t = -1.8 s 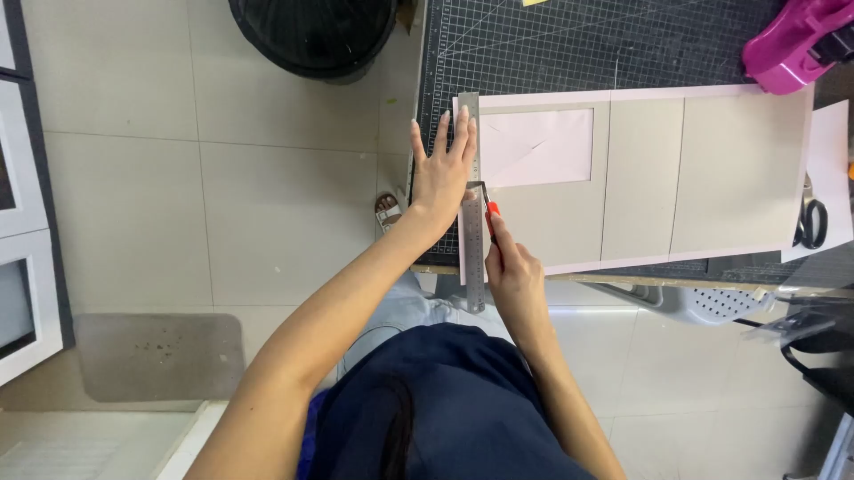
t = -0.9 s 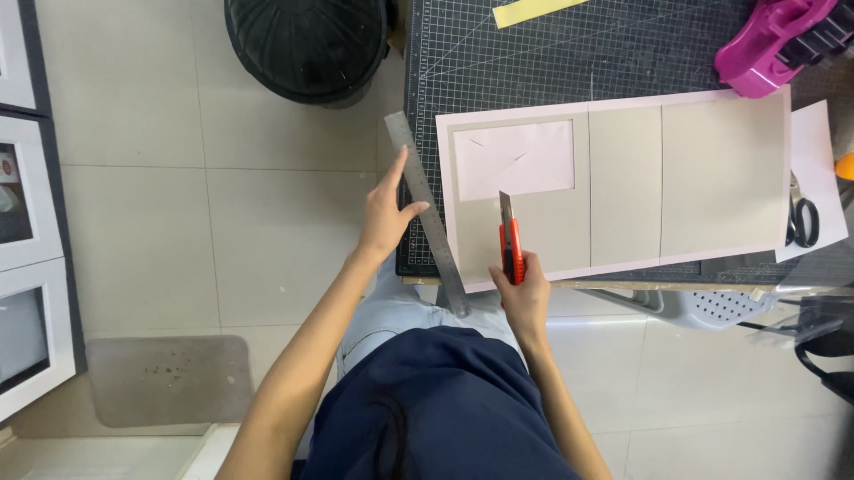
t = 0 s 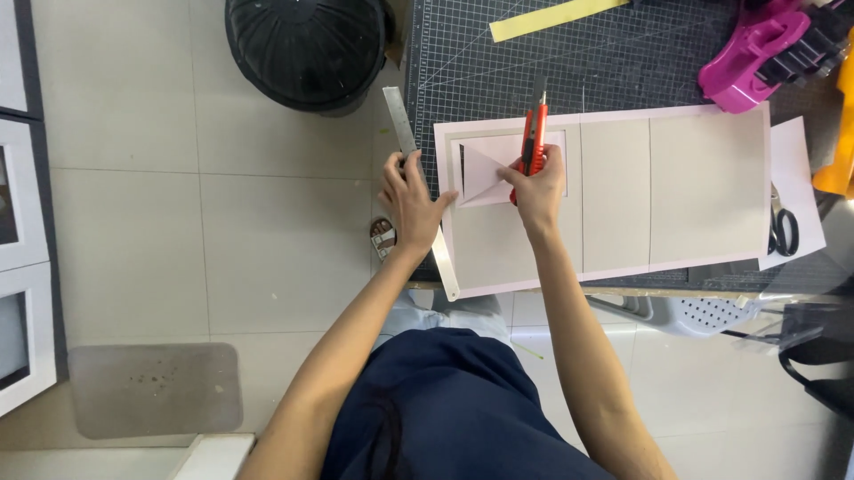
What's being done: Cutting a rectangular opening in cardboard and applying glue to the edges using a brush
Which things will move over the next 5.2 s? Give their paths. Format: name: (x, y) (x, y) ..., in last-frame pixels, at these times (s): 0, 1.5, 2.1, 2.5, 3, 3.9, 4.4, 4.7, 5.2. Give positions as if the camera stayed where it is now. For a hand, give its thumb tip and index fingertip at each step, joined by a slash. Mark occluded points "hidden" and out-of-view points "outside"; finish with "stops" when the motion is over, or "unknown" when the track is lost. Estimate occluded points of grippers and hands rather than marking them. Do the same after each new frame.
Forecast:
steel ruler: (422, 193) (419, 199) (427, 197) (427, 206) (429, 209) (343, 208) (312, 217) (327, 238) (417, 262)
red utility knife: (532, 149) (619, 195) (751, 291) (595, 290) (595, 298) (643, 297) (793, 251) outside (641, 7)
pink-bordered cardboard panel with window: (610, 195) (610, 195) (610, 195) (610, 195) (609, 212) (635, 236) (620, 198) (615, 110) (514, 68)
small pink paper triangle: (479, 171) (586, 170) (816, 267) stops
left hand: (455, 193)/(420, 154) (453, 208)/(417, 152) (454, 206)/(428, 153) (434, 191)/(429, 162) (436, 199)/(429, 168) (342, 196)/(321, 167) (305, 199)/(282, 172) (319, 217)/(295, 192) (407, 243)/(375, 225)
right hand: (500, 171)/(528, 151) (590, 183)/(610, 190) (730, 259)/(749, 278) (571, 273)/(585, 287) (578, 282)/(591, 294) (599, 275)/(643, 282) (690, 249)/(762, 226) (779, 44)/outside (618, 52)/(628, 20)

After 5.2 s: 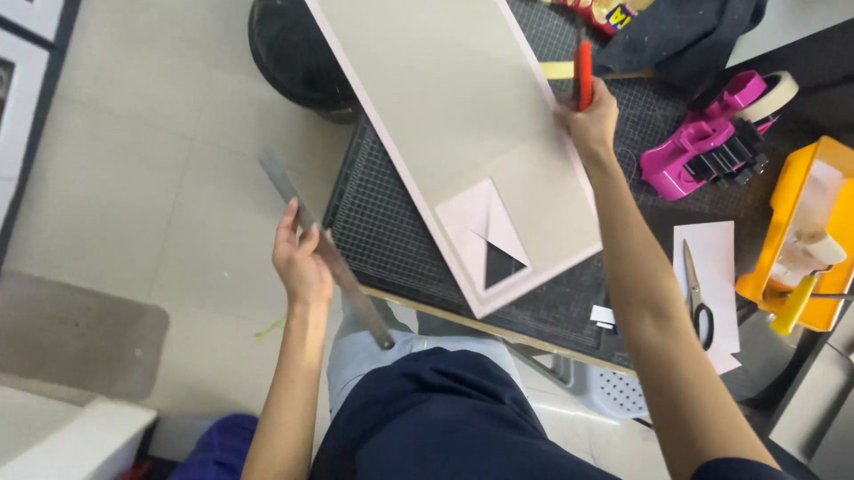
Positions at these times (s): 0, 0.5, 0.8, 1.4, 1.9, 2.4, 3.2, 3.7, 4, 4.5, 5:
steel ruler: (326, 249) (439, 235) (440, 241) (442, 238) (442, 237) (441, 238) stops
red utility knife: (583, 76) (549, 230) (559, 238) (508, 305) (511, 291) (493, 296) (502, 292) (501, 292) (503, 291) (505, 309) (500, 315)
pink-bordered cardboard panel with window: (451, 93) (472, 148) stops
left hand: (319, 228)/(294, 203) (438, 234)/(424, 204) (448, 247)/(430, 213) (458, 269)/(426, 211) (464, 269)/(429, 209) (462, 271)/(428, 213) (459, 274)/(427, 213) stops
right hand: (559, 111)/(571, 85) (543, 244)/(548, 215) (546, 251)/(557, 234) (508, 319)/(507, 289) (493, 313)/(512, 296) (483, 322)/(495, 298) (492, 320)/(501, 299) (494, 318)/(500, 294) (496, 315)/(503, 293) (514, 333)/(505, 298) (509, 341)/(500, 305)

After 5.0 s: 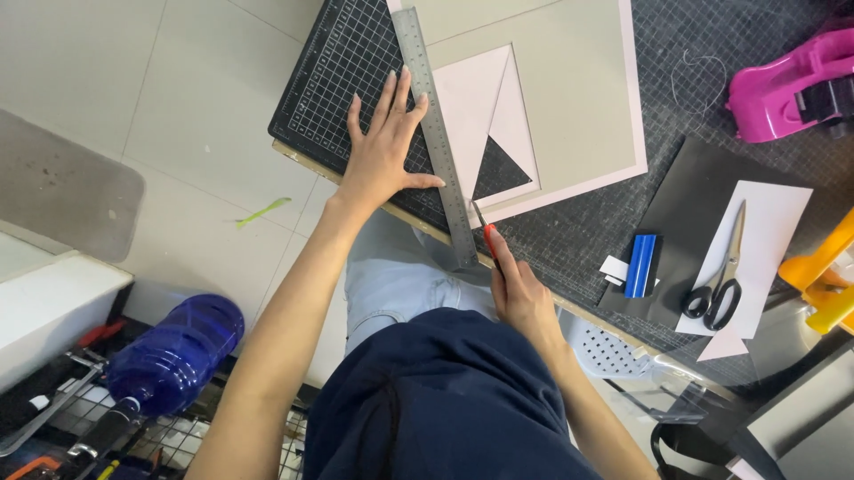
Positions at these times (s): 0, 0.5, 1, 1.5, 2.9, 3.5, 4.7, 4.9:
red utility knife: (491, 243) (492, 247) (491, 245) (492, 245) (489, 225) (441, 123) (460, 188) (467, 204)
right hand: (495, 275)/(493, 231) (494, 279)/(486, 233) (495, 278)/(482, 232) (495, 279)/(483, 231) (492, 258)/(478, 209) (442, 156)/(438, 106) (470, 224)/(456, 174) (474, 242)/(464, 196)

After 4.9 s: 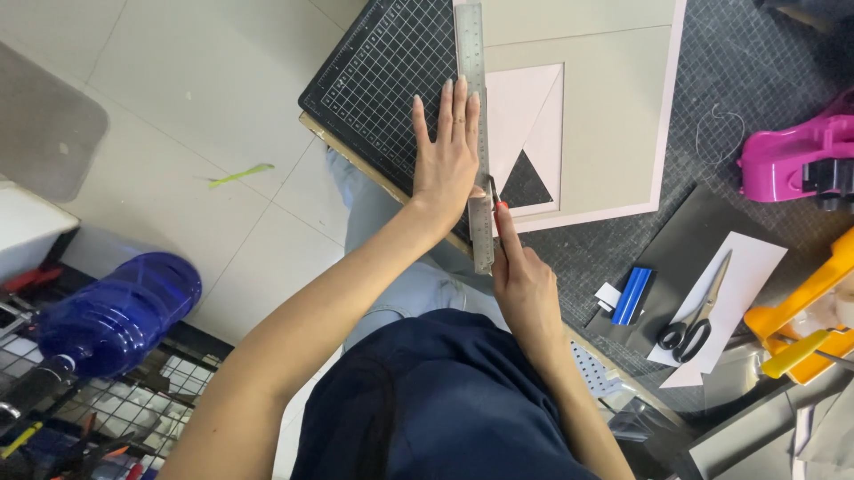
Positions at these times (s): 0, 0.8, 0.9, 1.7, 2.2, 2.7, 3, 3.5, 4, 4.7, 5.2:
steel ruler: (476, 139) (476, 141) (475, 140) (476, 136) (476, 137) (475, 137) (472, 137) (439, 149) (432, 139) (384, 39) outside
red utility knife: (502, 217) (504, 237) (514, 234) (503, 236) (503, 244) (502, 255) (507, 262) (524, 130) (519, 112) (646, 291) (583, 266)
pink-bordered cardboard panel with window: (568, 21) (568, 21) (568, 21) (568, 21) (568, 21) (568, 21) (568, 21) (568, 21) (568, 21) (568, 21) outside
long pink paper triangle: hidden hidden hidden hidden hidden hidden hidden (489, 129) (482, 128) (670, 207) (712, 40)
left hand: (478, 191)/(476, 93) (478, 194)/(476, 94) (479, 194)/(476, 94) (486, 195)/(512, 117) (484, 195)/(512, 116) (484, 196)/(512, 117) (482, 195)/(506, 112) (453, 198)/(446, 111) (443, 154)/(403, 66) outside outside
right hand: (500, 255)/(502, 209) (504, 274)/(507, 230) (510, 271)/(519, 226) (502, 272)/(504, 230) (501, 279)/(503, 238) (504, 290)/(504, 252) (508, 293)/(512, 252) (477, 172)/(524, 155) (476, 164)/(521, 141) (605, 251)/(640, 278) (553, 240)/(569, 257)

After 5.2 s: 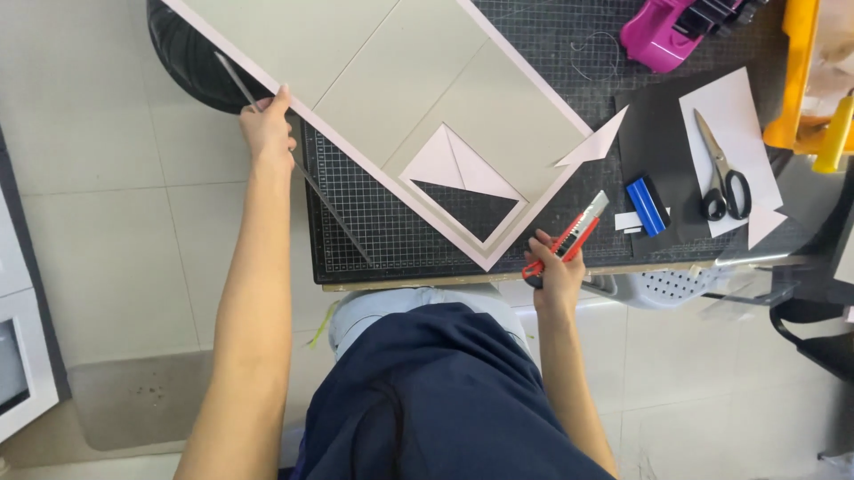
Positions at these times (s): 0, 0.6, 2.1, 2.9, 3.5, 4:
steel ruler: (294, 159) (264, 290) (450, 168) stops
red utility knife: (567, 240) (609, 194) (572, 213) (504, 224) (524, 223) (520, 232)
pink-bordered cardboard panel with window: (394, 80) (355, 140) (387, 182) stops
left hand: (283, 87)/(275, 105) (268, 221)/(258, 235) (473, 210)/(434, 138) stops
right hand: (531, 241)/(554, 241) (552, 199)/(589, 196) (549, 237)/(561, 220) (508, 250)/(507, 213) (526, 244)/(528, 208) (527, 256)/(521, 223)

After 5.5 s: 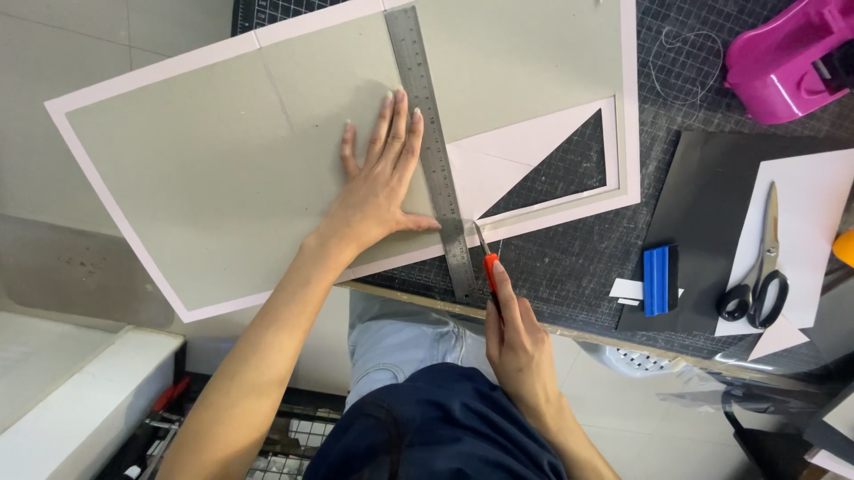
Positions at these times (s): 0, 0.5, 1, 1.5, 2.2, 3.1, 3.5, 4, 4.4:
red utility knife: (492, 273) (487, 272) (487, 273) (485, 273) (485, 273) (489, 271) (465, 208) (461, 204) (471, 243)
right hand: (491, 310)/(499, 267) (489, 306)/(488, 269) (488, 311)/(492, 269) (487, 309)/(485, 271) (490, 311)/(485, 270) (490, 312)/(489, 259) (461, 241)/(458, 192) (470, 243)/(457, 191) (479, 284)/(468, 236)

